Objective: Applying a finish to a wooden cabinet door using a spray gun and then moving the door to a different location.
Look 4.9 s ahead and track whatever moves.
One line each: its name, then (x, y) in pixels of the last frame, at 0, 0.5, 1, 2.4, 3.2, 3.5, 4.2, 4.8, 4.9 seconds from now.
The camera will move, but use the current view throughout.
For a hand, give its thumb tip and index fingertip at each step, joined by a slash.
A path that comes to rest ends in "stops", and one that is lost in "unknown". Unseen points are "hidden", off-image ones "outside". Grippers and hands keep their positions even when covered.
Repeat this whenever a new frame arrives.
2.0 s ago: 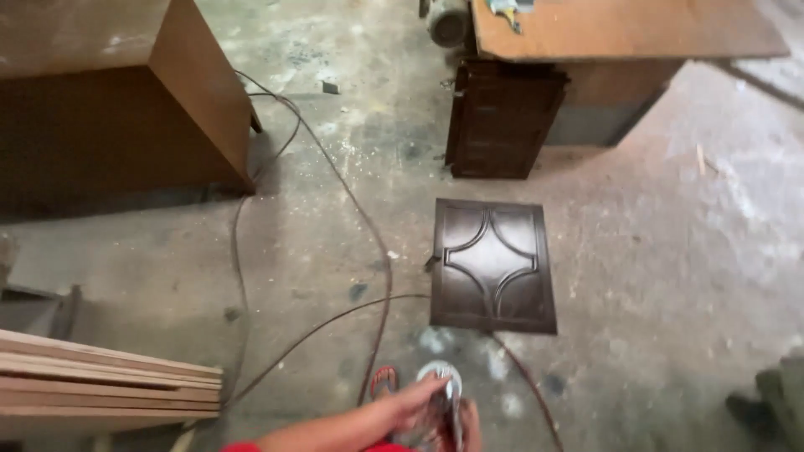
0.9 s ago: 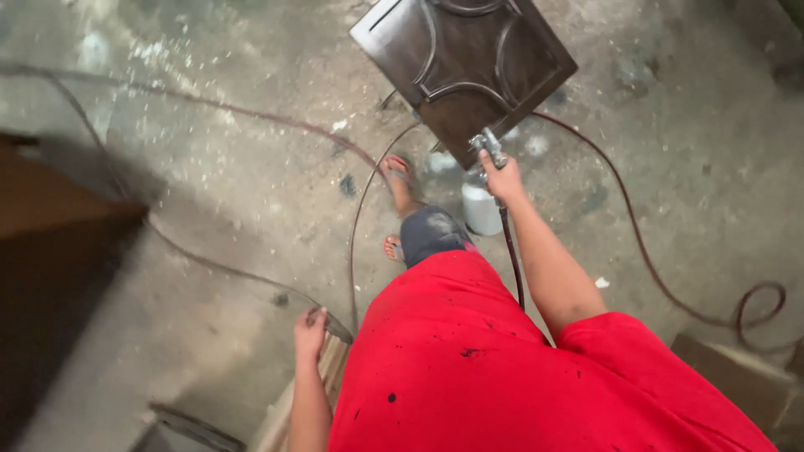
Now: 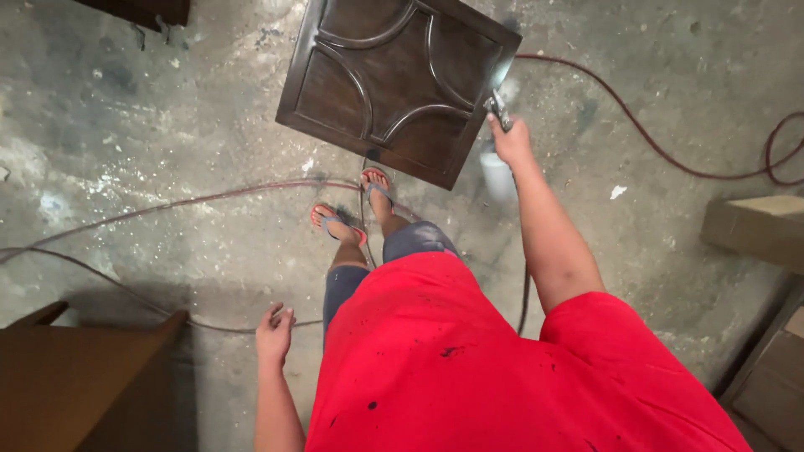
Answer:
spray gun with white cup: (498, 132) (511, 87) (469, 53) (350, 113) (483, 201) (450, 221) (273, 214) (348, 235) (379, 246)
dark red air hose: (524, 301) (493, 236) (492, 236) (439, 220) (469, 249) (418, 252) (180, 242) (317, 320) (341, 330)
left hand: (289, 308)/(281, 305) (281, 330)/(275, 316) (289, 325)/(283, 311) (308, 332)/(301, 326) (285, 286)/(278, 279) (258, 282)/(251, 272) (160, 389)/(158, 370) (144, 340)/(144, 327) (153, 331)/(154, 318)
right hand: (489, 114)/(499, 128) (489, 77)/(503, 83) (450, 33)/(461, 40) (324, 113)/(347, 109) (466, 195)/(478, 198) (437, 216)/(445, 221) (257, 201)/(278, 195) (351, 219)/(359, 227) (387, 229)/(390, 237)

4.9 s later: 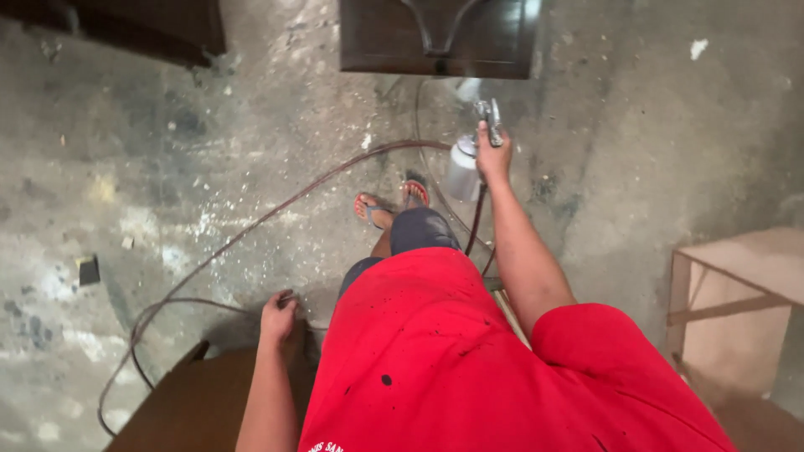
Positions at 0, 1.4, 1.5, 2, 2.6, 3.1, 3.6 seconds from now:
spray gun with white cup: (477, 143) outside outside outside (647, 93) (558, 126) (447, 110)
dark red air hose: (475, 226) (741, 48) (756, 38) (759, 16) (567, 111) (573, 211) (426, 209)
left hand: (296, 299)/(291, 290) (530, 196)/(510, 200) (534, 199)/(517, 203) (531, 198)/(515, 200) (486, 242)/(474, 238) (401, 274)/(391, 258) (254, 263)/(246, 251)
right hand: (481, 118)/(485, 132) outside outside outside (639, 112)/(635, 103) (569, 139)/(570, 130) (454, 103)/(457, 105)

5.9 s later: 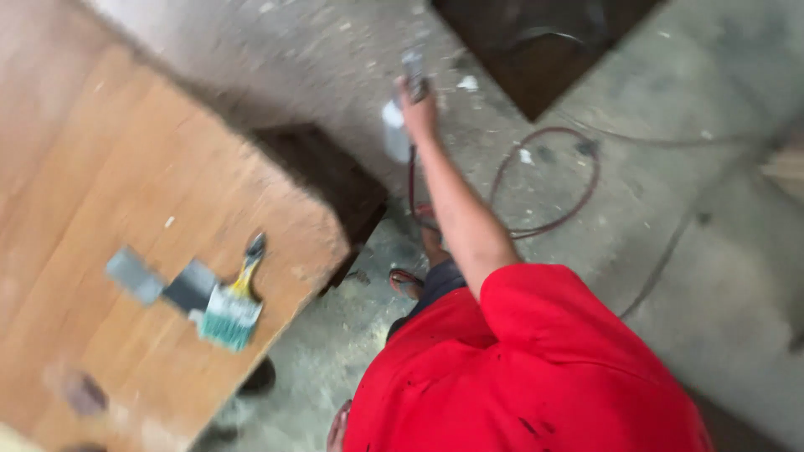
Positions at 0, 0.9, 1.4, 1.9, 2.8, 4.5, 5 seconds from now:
spray gun with white cup: (404, 103) (641, 365) (795, 438) outside outside outside outside
dark red air hose: (540, 230) (587, 431) outside outside hidden hidden hidden
right hand: (401, 81)/(406, 88) (674, 373)/(657, 359) outside/(788, 432) outside outside outside outside

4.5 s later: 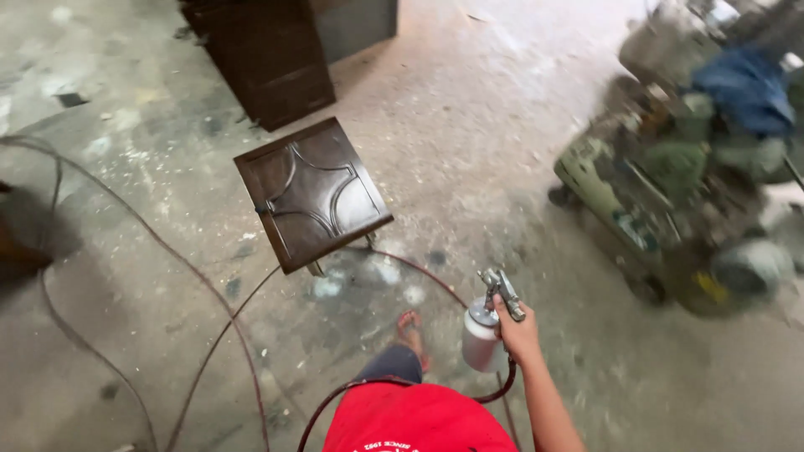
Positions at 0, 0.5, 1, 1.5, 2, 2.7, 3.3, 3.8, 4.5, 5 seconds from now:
spray gun with white cup: (490, 314) (493, 192) (452, 135) (410, 122) (430, 155) (373, 89) (403, 164) (316, 240) (136, 242) (151, 243)
dark red air hose: hidden hidden hidden (463, 222) (490, 213) (453, 181) (434, 317) (315, 420) (28, 425) (2, 341)
right hand: (494, 293)/(491, 310) (489, 176)/(495, 189) (436, 123)/(442, 130) (402, 121)/(410, 123) (419, 159)/(421, 159) (358, 85)/(370, 85) (388, 150)/(395, 156) (312, 201)/(313, 216) (129, 208)/(142, 225) (159, 217)/(163, 235)

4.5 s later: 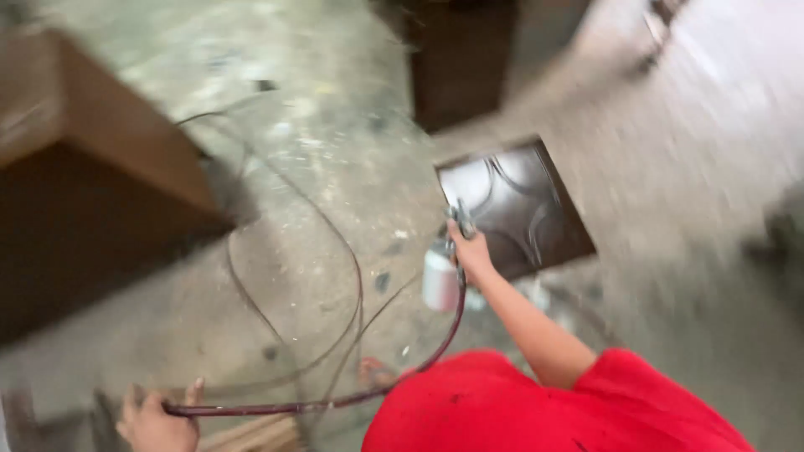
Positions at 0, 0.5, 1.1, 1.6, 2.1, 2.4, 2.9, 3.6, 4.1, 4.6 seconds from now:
spray gun with white cup: (448, 251) (420, 245) (410, 244) (368, 240) (382, 238) (386, 220) (387, 163) (407, 214) (419, 265) (392, 247)
dark red air hose: (339, 402) (288, 309) (250, 238) (243, 207) (280, 220) (279, 230) (283, 212) (295, 222) (313, 240) (312, 255)
right hand: (451, 218)/(454, 236) (434, 222)/(427, 239) (431, 238)/(418, 244) (403, 237)/(387, 238) (410, 234)/(393, 240) (411, 213)/(397, 219) (408, 156)/(397, 164) (427, 210)/(414, 216) (441, 264)/(439, 269) (400, 244)/(394, 252)

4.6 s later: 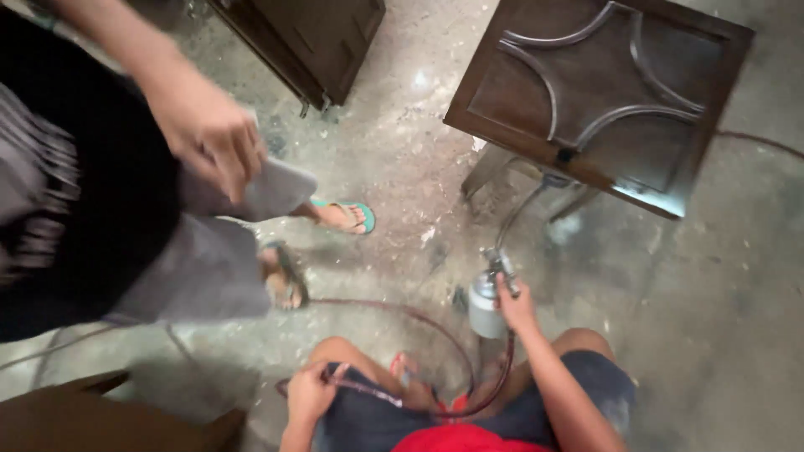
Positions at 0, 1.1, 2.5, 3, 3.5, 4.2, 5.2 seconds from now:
spray gun with white cup: (491, 289) (472, 276) (472, 287) (653, 307) outside outside outside
dark red air hose: (421, 411) (433, 375) (393, 362) outside (573, 404) (729, 225) outside
left hand: (347, 367)/(328, 383) (358, 339)/(344, 357) (363, 339)/(354, 350) (419, 431)/(395, 449) (549, 425)/(527, 431) (733, 291)/(718, 321) outside
right hand: (500, 275)/(499, 291) (475, 263)/(475, 268) (470, 273)/(471, 281) (659, 310)/(647, 302) outside outside outside

